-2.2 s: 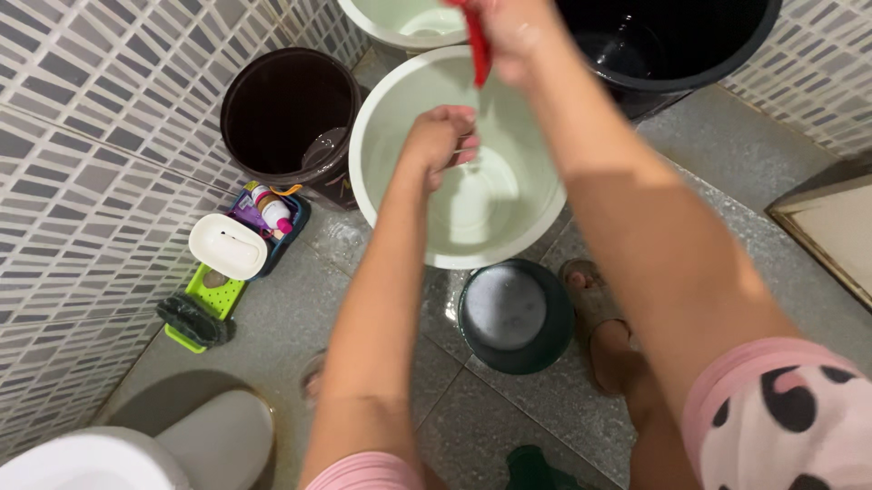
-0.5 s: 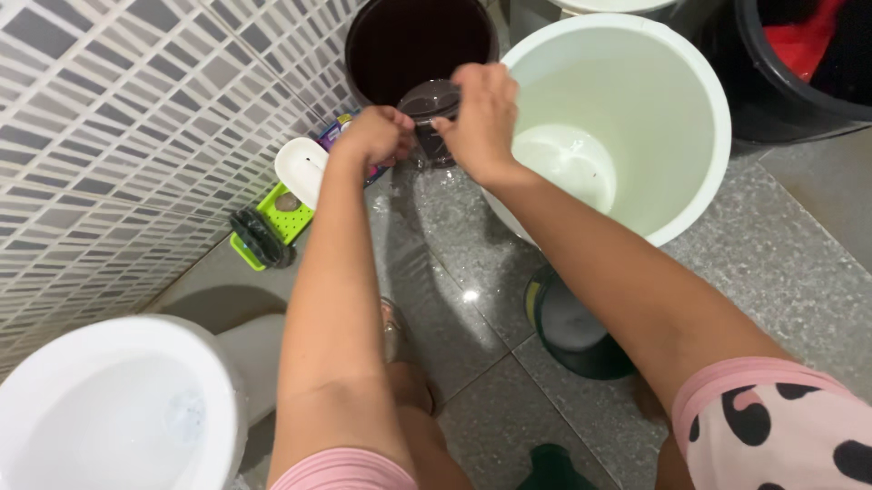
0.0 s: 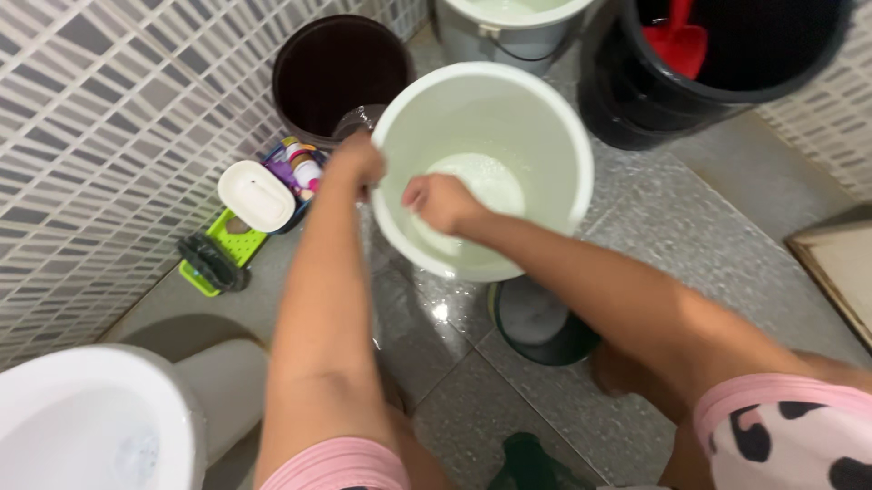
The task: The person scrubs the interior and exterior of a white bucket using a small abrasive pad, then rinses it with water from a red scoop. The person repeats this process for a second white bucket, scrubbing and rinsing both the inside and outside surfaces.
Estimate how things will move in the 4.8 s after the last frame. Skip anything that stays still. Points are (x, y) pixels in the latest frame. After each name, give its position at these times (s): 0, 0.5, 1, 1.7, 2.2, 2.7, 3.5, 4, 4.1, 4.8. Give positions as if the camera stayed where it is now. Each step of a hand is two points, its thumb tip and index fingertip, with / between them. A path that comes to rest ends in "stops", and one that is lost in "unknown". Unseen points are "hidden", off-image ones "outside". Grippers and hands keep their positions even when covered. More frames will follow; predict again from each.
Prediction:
white bucket: (481, 171) (380, 274) (384, 263) (363, 261) (298, 268) (305, 257) (291, 265) stops
white bucket: (511, 24) (511, 24) (511, 24) (511, 24) (511, 24) (511, 24) (511, 24) (511, 24) (511, 24) outside
small green bucket: (542, 323) (557, 314) (570, 200) (665, 202) stops
dark brown bucket: (342, 79) (342, 79) (342, 79) (378, 80) (414, 70) (436, 79) (440, 76) (356, 91) (354, 89) (334, 92)
grey scrubbing pad: hidden hidden hidden hidden (396, 166) (396, 166) (451, 166) (484, 166) (485, 150) (494, 145)
left hand: (378, 172)/(371, 171) (301, 248)/(286, 240) (353, 181)/(343, 167) (295, 211)/(302, 185) (209, 267)/(207, 245) (221, 207)/(217, 224) (455, 136)/(446, 99) (376, 148)/(371, 141) (384, 145)/(370, 145) (470, 30)/outside
right hand: (427, 201)/(411, 186) (554, 274)/(528, 254) (589, 159)/(585, 153) (423, 123)/(416, 120) (409, 133)/(395, 119) (413, 200)/(406, 191) (455, 210)/(435, 198) (492, 187)/(494, 169) (491, 182)/(495, 158) (484, 181)/(477, 155)

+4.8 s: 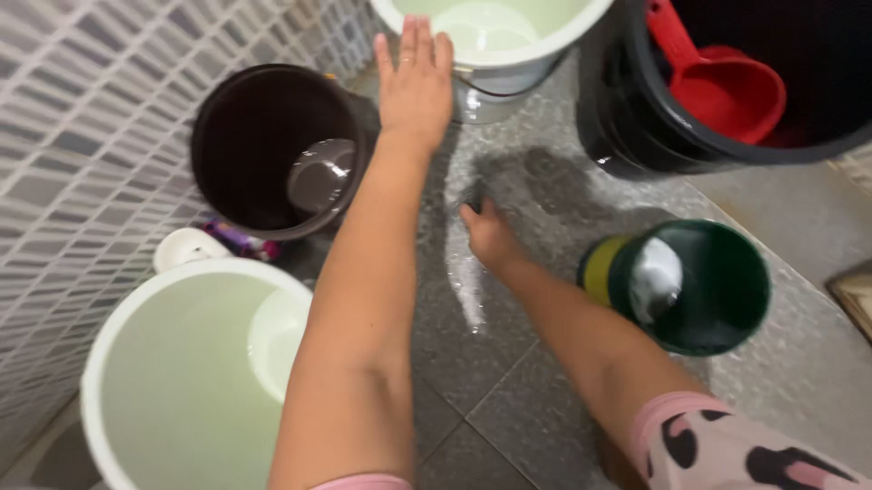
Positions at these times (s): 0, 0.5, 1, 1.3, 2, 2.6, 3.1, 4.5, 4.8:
white bucket: (493, 34) (493, 95) (474, 210) (460, 248) (462, 252) (459, 246) (459, 244) (468, 253) (473, 249)
grey scrubbing pad: (476, 199) (654, 277) (670, 273) (579, 208) (570, 213) (588, 202) (597, 172) (612, 233) (603, 274)
left hand: (440, 74)/(435, 38) (545, 194)/(520, 181) (561, 293)/(517, 289) (514, 321)/(504, 316) (515, 323)/(514, 327) (513, 322)/(511, 325) (511, 323)/(511, 326) (490, 334)/(489, 336) (492, 334)/(490, 335)
right hand: (466, 234)/(457, 204) (611, 238)/(614, 228) (663, 247)/(649, 251) (599, 205)/(573, 191) (554, 234)/(563, 216) (579, 216)/(597, 198) (575, 188)/(600, 179) (587, 241)/(615, 240) (577, 270)/(609, 264)

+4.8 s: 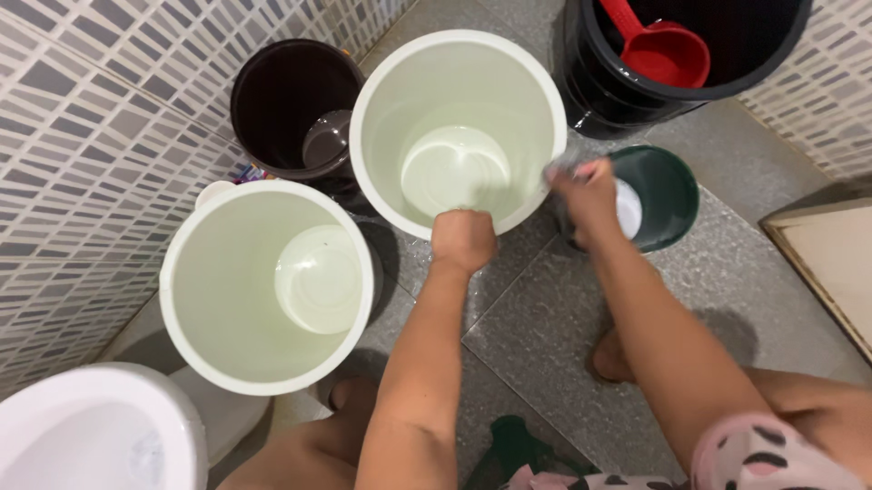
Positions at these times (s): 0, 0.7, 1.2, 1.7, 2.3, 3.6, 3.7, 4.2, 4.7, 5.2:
white bucket: (458, 135) (456, 126) (471, 113) (457, 116) (458, 109) (456, 131) (458, 132) (443, 155) (443, 158) (454, 147)
grey scrubbing pad: (567, 166) (565, 153) (572, 146) (570, 63) (581, 104) (560, 179) (559, 163) (549, 174) (544, 86) (565, 106)
left hand: (481, 233)/(479, 236) (493, 216)/(493, 224) (478, 210)/(475, 215) (494, 203)/(495, 212) (498, 200)/(500, 207) (507, 215)/(507, 213) (510, 214)/(510, 212) (485, 238)/(482, 236) (489, 243)/(492, 240) (492, 257)/(471, 241)
right hand: (548, 172)/(575, 167) (544, 161)/(574, 163) (551, 158)/(581, 158) (555, 77)/(575, 77) (559, 123)/(587, 124) (540, 188)/(571, 176) (544, 172)/(573, 160) (534, 181)/(559, 175) (525, 99)/(544, 89) (548, 122)/(560, 117)

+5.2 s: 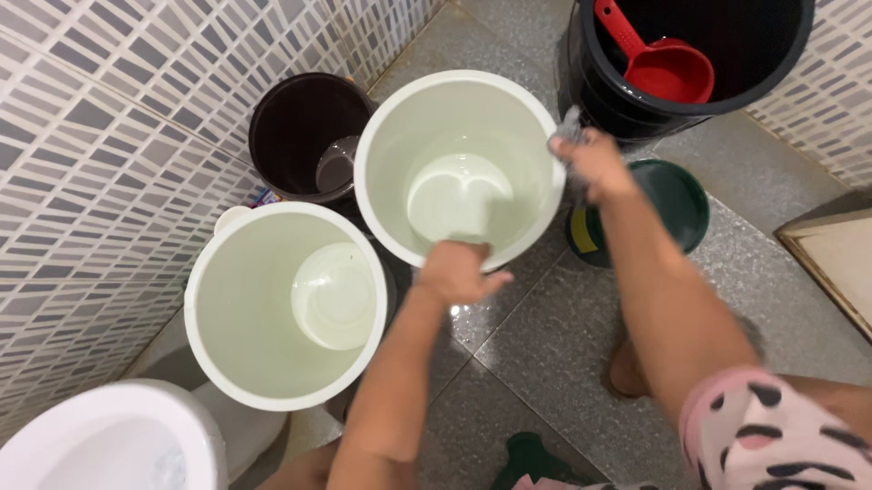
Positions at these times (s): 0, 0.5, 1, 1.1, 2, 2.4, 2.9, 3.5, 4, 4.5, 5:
white bucket: (461, 171) (455, 177) (458, 173) (461, 172) (451, 169) (454, 172) (456, 168) (455, 168) (453, 171) (452, 186) (452, 187)
grey scrubbing pad: (570, 129) (562, 148) (561, 211) (577, 202) (548, 204) (547, 128) (547, 124) (550, 151) (553, 155) (546, 126) (547, 137)
left hand: (499, 278)/(478, 262) (514, 254)/(515, 254) (496, 266)/(498, 254) (466, 280)/(465, 265) (500, 248)/(499, 246) (502, 248)/(501, 248) (501, 247)/(501, 245) (500, 245)/(500, 243) (422, 252)/(418, 243) (504, 263)/(502, 263) (505, 263)/(505, 261)
right hand: (552, 145)/(565, 140) (542, 165)/(556, 154) (547, 214)/(563, 197) (555, 210)/(580, 187) (531, 211)/(558, 201) (546, 145)/(559, 143) (542, 134)/(554, 131) (540, 164)/(554, 165) (547, 165)/(569, 151) (528, 141)/(544, 130) (540, 147)/(555, 136)

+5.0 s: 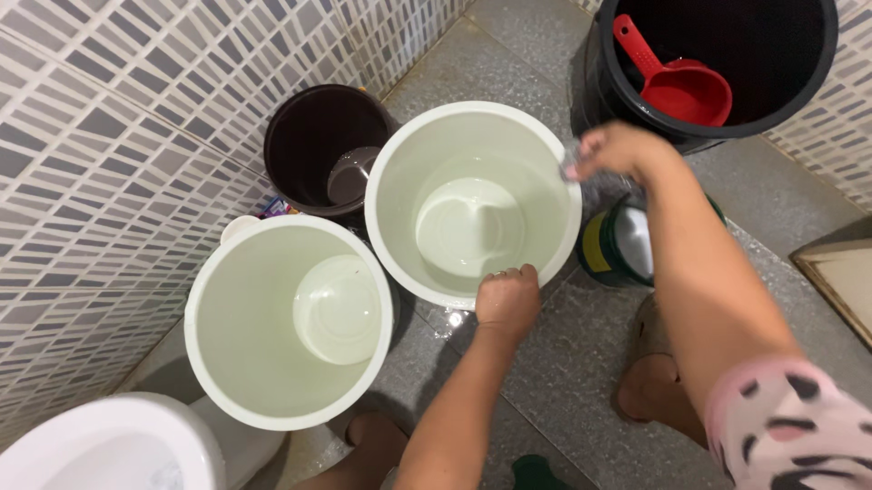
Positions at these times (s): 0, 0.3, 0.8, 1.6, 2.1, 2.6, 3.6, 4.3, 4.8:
white bucket: (289, 321) (289, 321) (289, 321) (289, 321) (289, 321) (289, 321) (289, 321) (289, 321) (380, 318)
white bucket: (473, 206) (484, 199) (468, 207) (478, 203) (478, 200) (487, 195) (482, 198) (496, 159) (489, 111)
grey scrubbing pad: (572, 159) (570, 122) (578, 185) (558, 126) (512, 81) (418, 100) (463, 81) (610, 125) (441, 235)
left hand: (524, 285)/(523, 283) (523, 292)/(519, 284) (540, 281)/(535, 279) (541, 280)/(540, 278) (548, 280)/(546, 277) (560, 278)/(555, 264) (540, 284)/(539, 277) (475, 272)/(456, 244) (464, 332)/(457, 321)
right hand: (565, 169)/(580, 158) (557, 135)/(572, 122) (562, 191)/(584, 190) (544, 123)/(564, 114) (502, 84)/(510, 84) (409, 120)/(411, 118) (454, 102)/(459, 103) (593, 143)/(618, 117) (447, 249)/(440, 222)

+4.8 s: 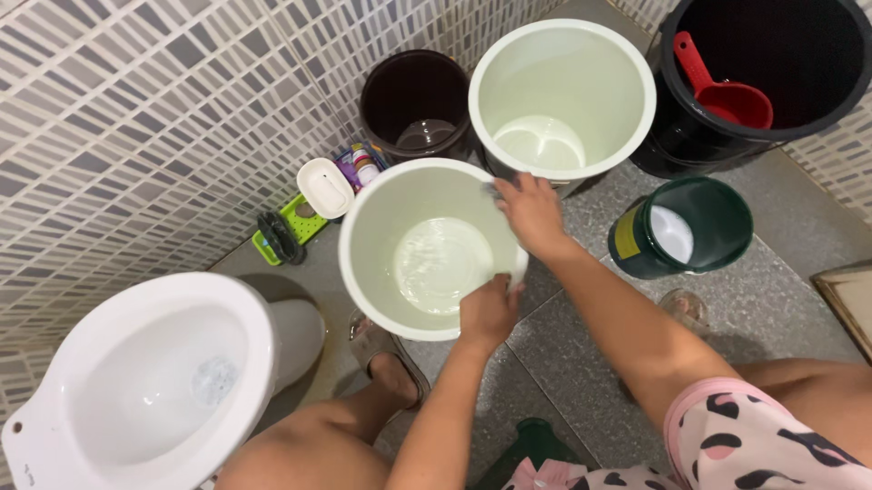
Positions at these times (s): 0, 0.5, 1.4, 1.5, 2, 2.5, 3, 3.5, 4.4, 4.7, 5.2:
white bucket: (433, 249) (476, 259) (506, 248) (505, 249) (508, 248) (505, 251) (484, 210) (483, 206) (484, 204) (484, 201) (476, 222)
grey scrubbing pad: (496, 189) (500, 177) (470, 156) (520, 146) (522, 147) (561, 157) (569, 176) (578, 190) (562, 202) (569, 162) (568, 205)
left hand: (499, 285)/(494, 276) (388, 236)/(385, 249) (417, 232)/(412, 250) (417, 232)/(413, 248) (420, 230)/(414, 247) (421, 229)/(415, 249) (509, 282)/(479, 281) (533, 289)/(493, 292) (536, 286)/(495, 289) (538, 285)/(498, 288) (538, 297)/(516, 291)
right hand: (499, 202)/(497, 178) (501, 178)/(505, 163) (477, 168)/(477, 168) (504, 157)/(505, 156) (510, 148)/(511, 149) (550, 167)/(557, 168) (560, 194)/(572, 163) (561, 195)/(582, 188) (560, 210)/(569, 203) (564, 178)/(574, 167) (557, 207)/(570, 199)

